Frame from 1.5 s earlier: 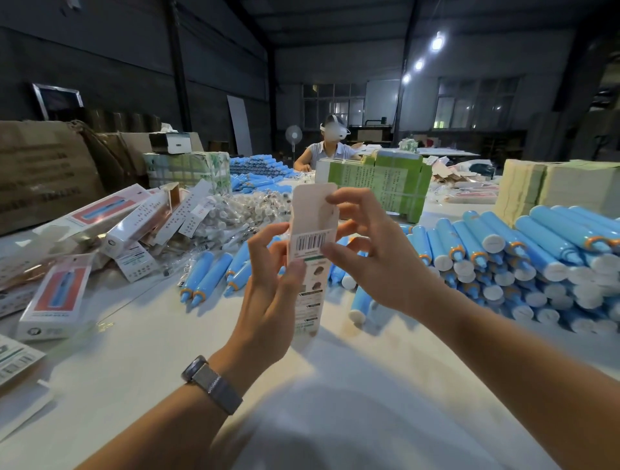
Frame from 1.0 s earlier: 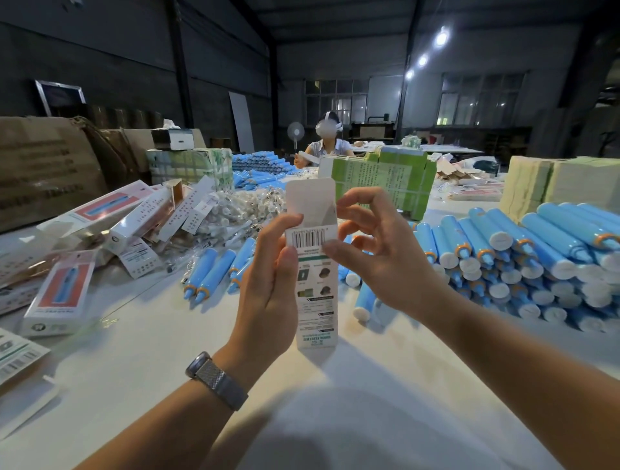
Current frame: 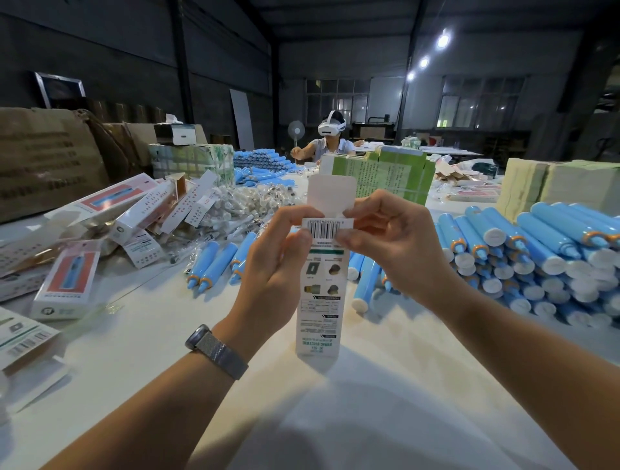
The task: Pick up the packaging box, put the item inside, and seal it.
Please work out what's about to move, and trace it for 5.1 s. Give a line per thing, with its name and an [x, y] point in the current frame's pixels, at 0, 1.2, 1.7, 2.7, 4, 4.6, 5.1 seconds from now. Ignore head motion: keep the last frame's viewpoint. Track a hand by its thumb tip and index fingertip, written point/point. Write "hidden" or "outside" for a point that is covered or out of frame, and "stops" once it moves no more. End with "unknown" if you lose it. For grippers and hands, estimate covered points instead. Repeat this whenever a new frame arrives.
white and pink toothbrush box: [323, 283] [327, 289] [323, 291] [325, 291] [329, 292] [336, 285] [326, 292]
left hand: [308, 230]/[327, 220] [312, 232]/[324, 218] [312, 223]/[320, 221] [313, 228]/[318, 211] [330, 228]/[324, 211] [370, 281]/[338, 202] [363, 269]/[314, 221]
right hand: [337, 237]/[348, 221] [335, 221]/[335, 214] [324, 230]/[318, 218] [335, 219]/[326, 217] [333, 220]/[343, 223] [331, 219]/[338, 227] [344, 243]/[338, 220]

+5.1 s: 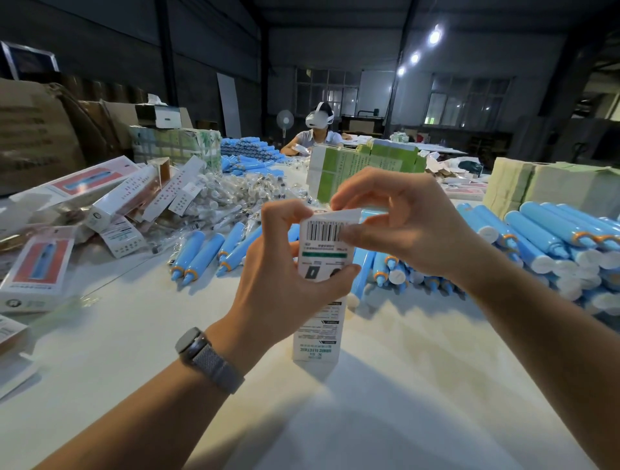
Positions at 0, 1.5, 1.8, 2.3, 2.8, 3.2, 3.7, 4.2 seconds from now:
left hand: [361, 265]/[314, 212] [347, 267]/[320, 215] [340, 250]/[314, 215] [316, 246]/[319, 203] unknown
right hand: [342, 237]/[336, 213] [327, 226]/[319, 215] [324, 219]/[316, 209] [301, 230]/[316, 188] unknown

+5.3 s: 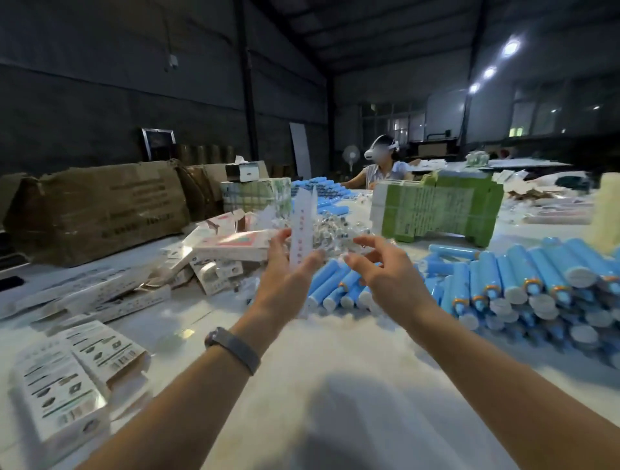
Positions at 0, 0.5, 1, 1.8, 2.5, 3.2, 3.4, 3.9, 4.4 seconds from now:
white and pink toothbrush box: [302, 237] [370, 303] [351, 311] [347, 312] [327, 279] [340, 283] [337, 281] [324, 278] [272, 261]
blue electric toothbrush handle: [426, 332] [426, 332] [426, 332] [427, 336] [406, 245] [395, 222] [372, 247] hidden hidden
left hand: [317, 249]/[297, 227] [388, 320]/[364, 262] [375, 307]/[367, 276] [373, 299]/[347, 282] [337, 282]/[318, 284] [350, 292]/[329, 294] [348, 289]/[327, 295] [333, 281]/[315, 284] [285, 261]/[269, 268]
right hand: [344, 253]/[347, 239] [363, 267]/[357, 246] [368, 277]/[348, 253] [413, 316]/[418, 298] [400, 238]/[405, 219] [376, 238]/[425, 155] [364, 259]/[391, 212] [386, 253]/[383, 265] [345, 228]/[350, 239]

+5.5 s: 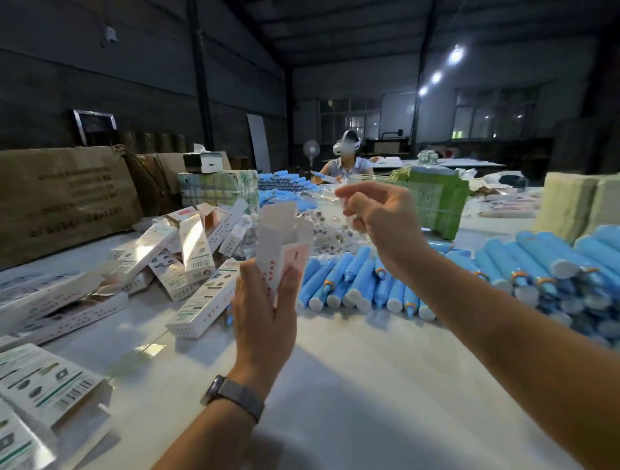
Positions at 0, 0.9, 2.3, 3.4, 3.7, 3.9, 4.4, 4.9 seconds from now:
white and pink toothbrush box: [283, 266] [349, 292] [356, 297] [357, 312] [360, 313] [364, 319] stops
wrapped toothbrush head: [334, 197] [393, 245] hidden hidden hidden hidden hidden hidden
left hand: [295, 267]/[273, 273] [357, 289]/[341, 286] [352, 287]/[337, 247] [353, 290]/[348, 259] [355, 287]/[353, 257] [356, 288]/[360, 256] [354, 284]/[339, 242] [353, 283]/[358, 258]
right hand: [349, 203]/[334, 197] [415, 199]/[412, 207] [365, 271]/[361, 226] [359, 272]/[368, 241] [361, 271]/[368, 255] [364, 268]/[373, 252] [362, 266]/[376, 234] [360, 269]/[367, 257]

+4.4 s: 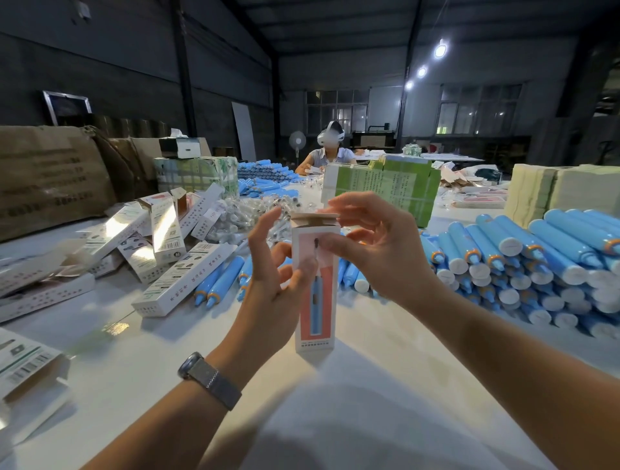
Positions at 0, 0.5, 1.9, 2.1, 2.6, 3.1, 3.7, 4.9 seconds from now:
left hand: [310, 256]/[293, 214] [309, 255]/[309, 228] [289, 235]/[294, 236] [294, 236]/[298, 237] [303, 242]/[301, 214] [305, 242]/[303, 227] [306, 241]/[300, 237] [297, 238]/[299, 235]
right hand: [317, 238]/[329, 207] [316, 242]/[320, 229] [307, 235]/[311, 234] [305, 235]/[307, 232] [314, 225]/[311, 225] [324, 229]/[316, 231] [314, 240]/[309, 231] [315, 231]/[322, 231]

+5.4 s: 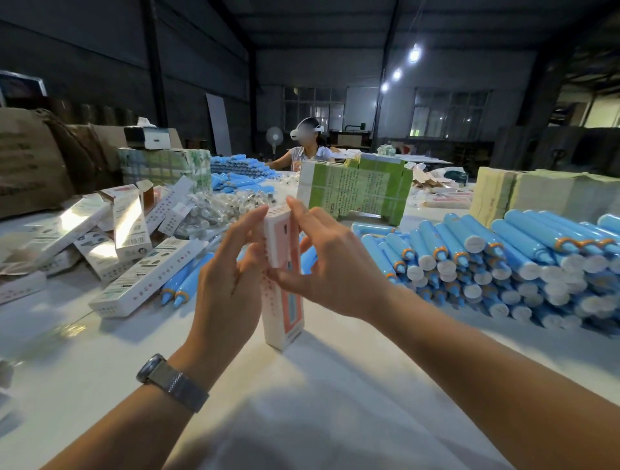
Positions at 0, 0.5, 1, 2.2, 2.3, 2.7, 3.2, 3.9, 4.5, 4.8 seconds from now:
white and pink toothbrush box: [283, 278] [295, 266] hidden outside hidden hidden hidden hidden hidden hidden
white and pink toothbrush box: [148, 277] [148, 277] [148, 277] [148, 277] [148, 277] [148, 277] [163, 262] [263, 265] stops
left hand: [254, 243]/[273, 211] [262, 245]/[260, 215] unknown
right hand: [266, 269]/[288, 195] [281, 257]/[297, 194] unknown

